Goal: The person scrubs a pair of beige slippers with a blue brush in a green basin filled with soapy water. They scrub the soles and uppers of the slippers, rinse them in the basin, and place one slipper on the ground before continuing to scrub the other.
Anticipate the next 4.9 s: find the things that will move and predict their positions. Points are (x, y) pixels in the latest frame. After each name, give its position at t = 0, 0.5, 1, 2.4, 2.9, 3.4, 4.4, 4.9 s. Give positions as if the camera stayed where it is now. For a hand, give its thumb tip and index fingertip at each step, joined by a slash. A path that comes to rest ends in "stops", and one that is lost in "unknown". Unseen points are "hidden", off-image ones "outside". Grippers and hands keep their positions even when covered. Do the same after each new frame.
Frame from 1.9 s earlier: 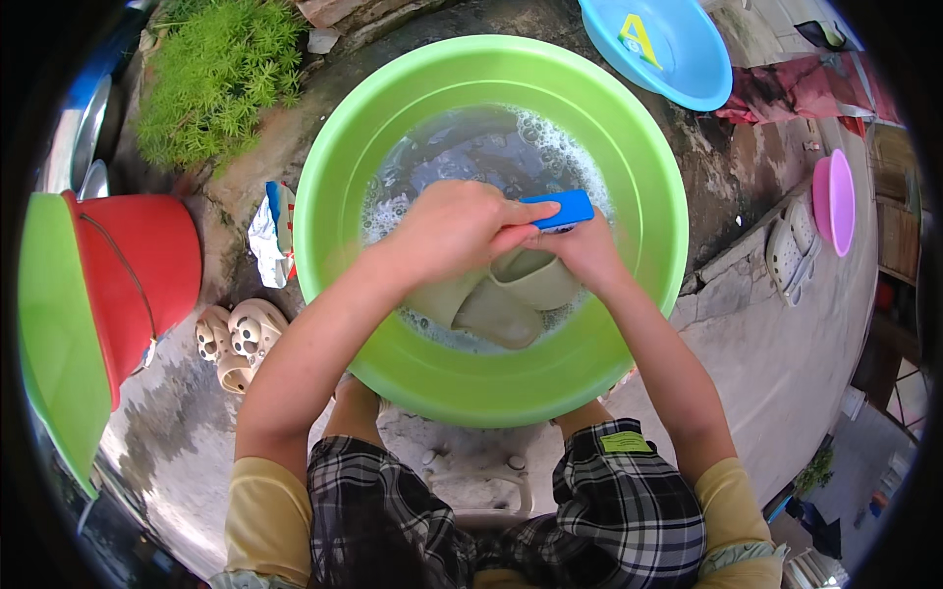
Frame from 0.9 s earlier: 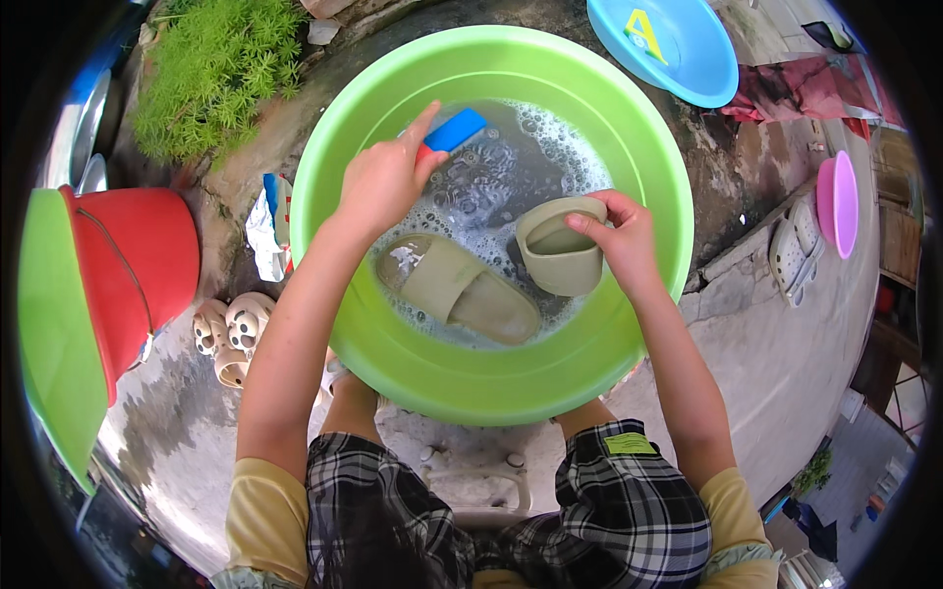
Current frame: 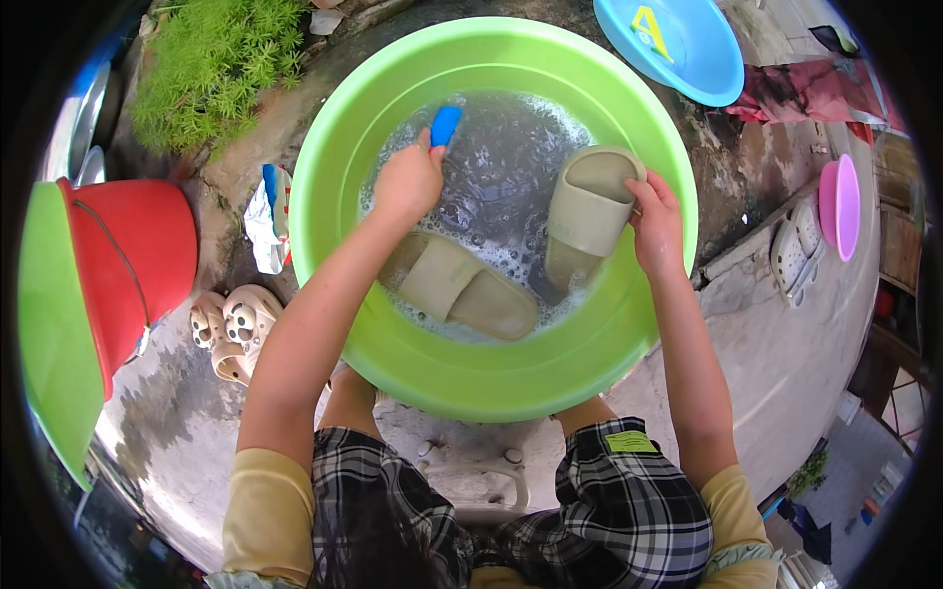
blue scrub brush with red handle: (441, 135) (457, 129) (557, 163) (560, 180) (568, 178) (555, 191) (552, 165) (573, 206)
beige slide slipper: (591, 215) (576, 218) (598, 190) (567, 187) (564, 173) (552, 179) (564, 181) (549, 179)
left hand: (447, 150)/(437, 145) (456, 147)/(442, 120) (543, 195)/(542, 145) (544, 222)/(561, 175) (554, 220)/(567, 173) (544, 228)/(556, 181) (531, 192)/(537, 155) (543, 228)/(556, 185)
right hand: (628, 177)/(622, 168) (634, 187)/(633, 183) (636, 195)/(638, 185) (594, 222)/(612, 185) (602, 210)/(617, 172) (591, 221)/(610, 175) (588, 212)/(611, 183) (584, 232)/(595, 208)

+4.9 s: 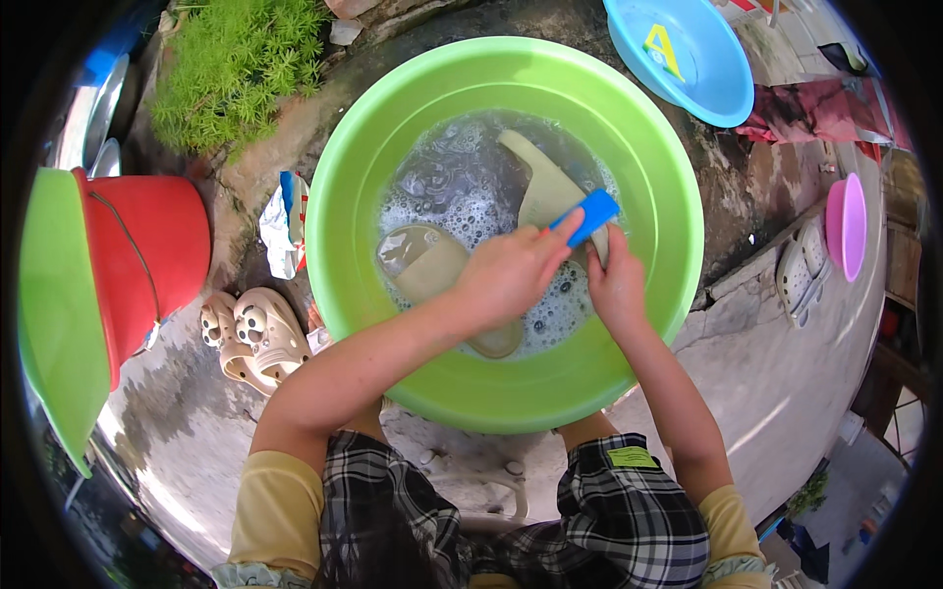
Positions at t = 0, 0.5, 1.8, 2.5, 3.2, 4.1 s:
blue scrub brush with red handle: (579, 222) (499, 171) (578, 223) (447, 161) (576, 164) (590, 164)
beige slide slipper: (556, 194) (547, 225) (553, 203) (563, 213) (580, 202) (595, 205)
left hand: (549, 244)/(563, 202) (494, 201)/(497, 164) (555, 251)/(566, 210) (448, 170)/(443, 152) (568, 185)/(567, 142) (566, 191)/(568, 161)
right hand: (589, 248)/(601, 224) (595, 264)/(591, 227) (594, 261)/(597, 234) (623, 255)/(621, 223) (607, 225)/(610, 201) (616, 195)/(620, 176)

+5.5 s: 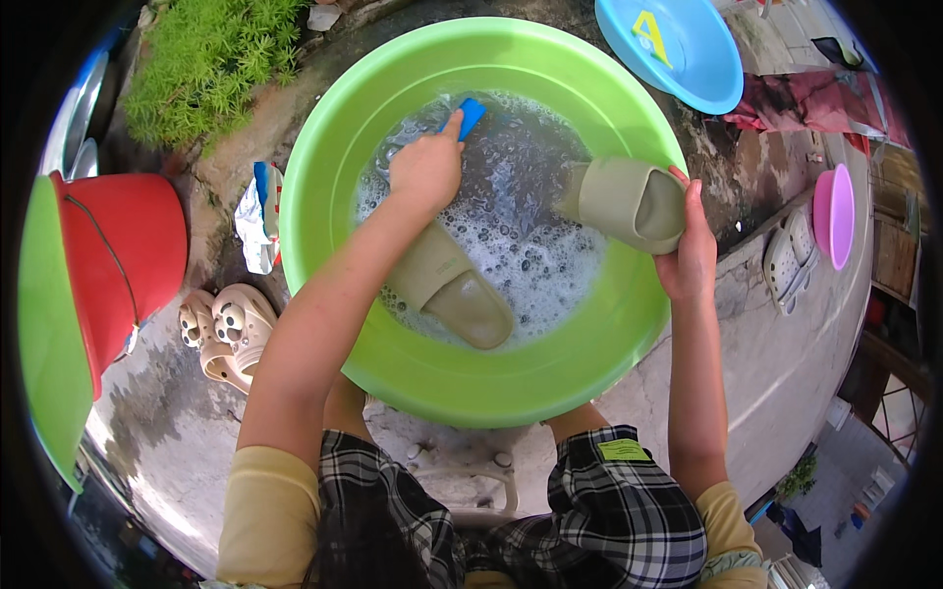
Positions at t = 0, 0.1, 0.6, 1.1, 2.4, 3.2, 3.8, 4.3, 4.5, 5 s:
blue scrub brush with red handle: (464, 125) (435, 141) (624, 191) (631, 230) (580, 215) (437, 147) (516, 175) (499, 156) (503, 181) (515, 187)
beige slide slipper: (622, 202) (616, 199) (578, 167) (598, 184) (567, 176) (572, 199) (569, 214) (575, 205) (581, 198) (573, 209)
left hand: (464, 154)/(465, 121) (451, 155)/(448, 121) (631, 191)/(626, 199) (627, 245)/(617, 217) (540, 229)/(561, 186) (442, 166)/(442, 132) (481, 175)/(512, 153) (474, 167)/(500, 147) (468, 178)/(494, 159) (481, 190)/(505, 169)
right hand: (703, 182)/(665, 167) (704, 180)/(660, 162) (662, 161)/(640, 147) (665, 161)/(646, 147) (619, 223)/(602, 216) (614, 241)/(638, 197) (610, 248)/(622, 198) (625, 244)/(639, 196) (631, 237)/(646, 195) (639, 212)/(623, 198)

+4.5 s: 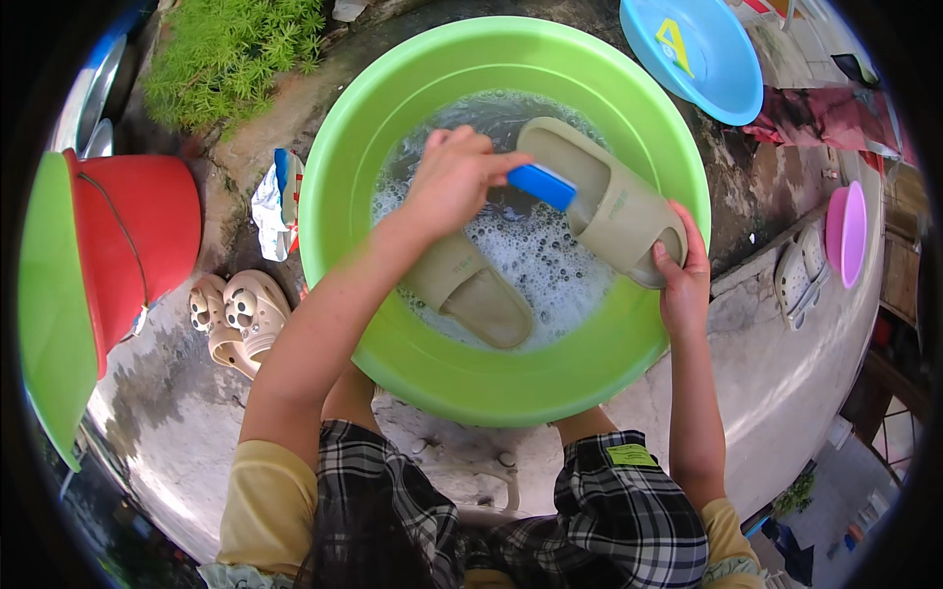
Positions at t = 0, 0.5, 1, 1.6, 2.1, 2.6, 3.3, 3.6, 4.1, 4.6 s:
blue scrub brush with red handle: (529, 181) (540, 188) (543, 192) (552, 186) (475, 146) (545, 184) (525, 156) (462, 147) (478, 110) (539, 154)
beige slide slipper: (604, 203) (595, 213) (570, 233) (596, 221) (575, 216) (571, 230) (568, 229) (567, 229) (551, 204) (579, 253)
left hand: (494, 176)/(521, 159) (505, 189)/(530, 169) (538, 205)/(538, 191) (529, 204)/(529, 184) (474, 163)/(464, 139) (528, 201)/(529, 156) (517, 182)/(519, 154) (459, 162)/(454, 136) (488, 122)/(494, 141) (528, 169)/(514, 165)
right hand: (651, 245)/(668, 204) (660, 221)/(645, 206) (669, 205)/(611, 202) (636, 220)/(638, 212) (619, 266)/(627, 226) (590, 283)/(604, 250) (590, 286)/(601, 252) (587, 286)/(599, 251) (588, 281)/(591, 236) (596, 232)/(600, 205)

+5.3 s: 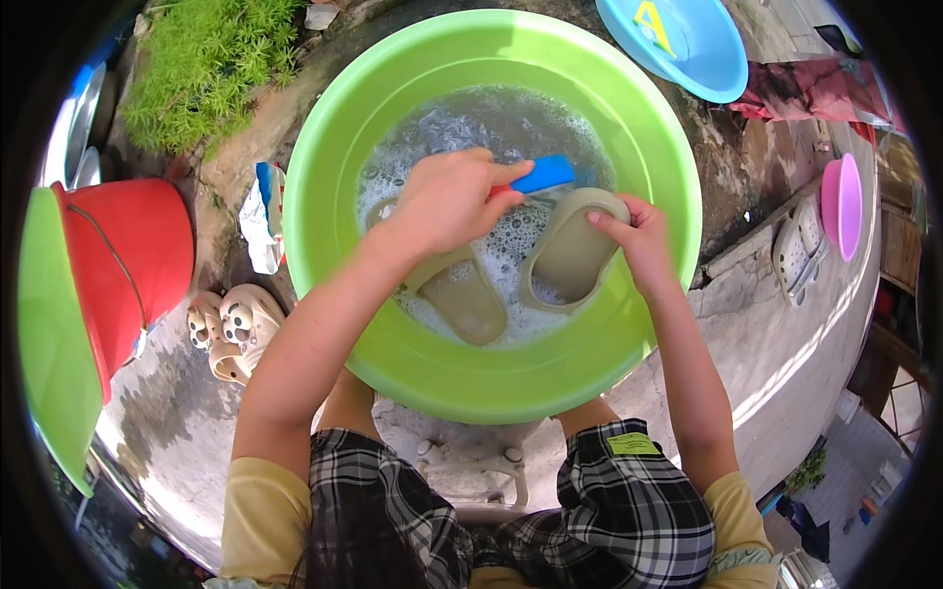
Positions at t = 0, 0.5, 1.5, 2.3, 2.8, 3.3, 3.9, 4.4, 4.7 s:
blue scrub brush with red handle: (530, 177) (560, 199) (590, 194) (563, 177) (517, 159) (558, 198) (488, 137) (553, 183) (432, 120)
beige slide slipper: (572, 250) (567, 256) (556, 177) (573, 184) (566, 185) (564, 199) (567, 203) (566, 197) (586, 201)
left hand: (506, 199)/(519, 166) (519, 214)/(562, 192) (563, 207)/(558, 159) (544, 198)/(545, 165) (513, 177)/(516, 148) (540, 214)/(552, 182) (486, 160)/(482, 128) (533, 210)/(546, 161) (438, 141)/(431, 116)
right hand: (590, 217)/(591, 205) (614, 186)/(592, 197) (600, 234)/(603, 204) (603, 230)/(608, 218) (604, 228)/(609, 215) (594, 238)/(596, 217) (576, 210)/(589, 195) (580, 203)/(579, 183) (595, 214)/(598, 191)

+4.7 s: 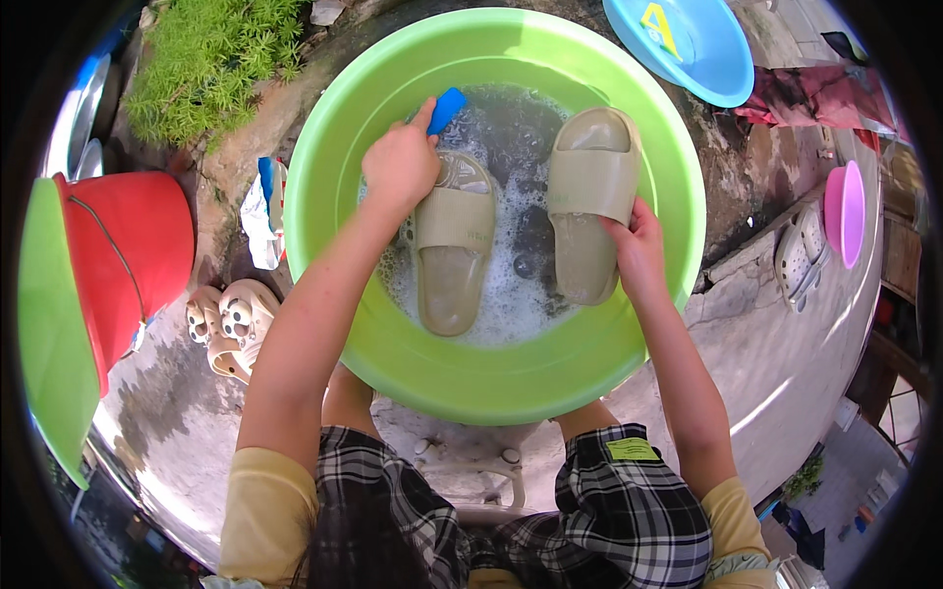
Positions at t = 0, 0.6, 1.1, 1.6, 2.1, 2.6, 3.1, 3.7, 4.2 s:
blue scrub brush with red handle: (439, 118) (529, 125) (481, 135) (566, 133) (462, 132) (500, 146) (500, 145) (519, 181) (533, 192)
beige slide slipper: (592, 203) (580, 196) (614, 197) (582, 224) (605, 194) (601, 189) (598, 196) (602, 200) (671, 162)
left hand: (444, 139)/(438, 114) (522, 149)/(516, 112) (471, 152)/(462, 123) (550, 151)/(567, 129) (465, 149)/(467, 160) (528, 193)/(517, 187) (531, 191)/(530, 180) (542, 220)/(535, 218) (549, 259)/(546, 232)
right hand: (601, 217)/(604, 193) (604, 224)/(607, 182) (626, 207)/(631, 174) (598, 208)/(610, 167) (621, 206)/(642, 155) (615, 213)/(643, 155) (610, 217)/(630, 161) (624, 207)/(635, 158) (674, 192)/(718, 150)

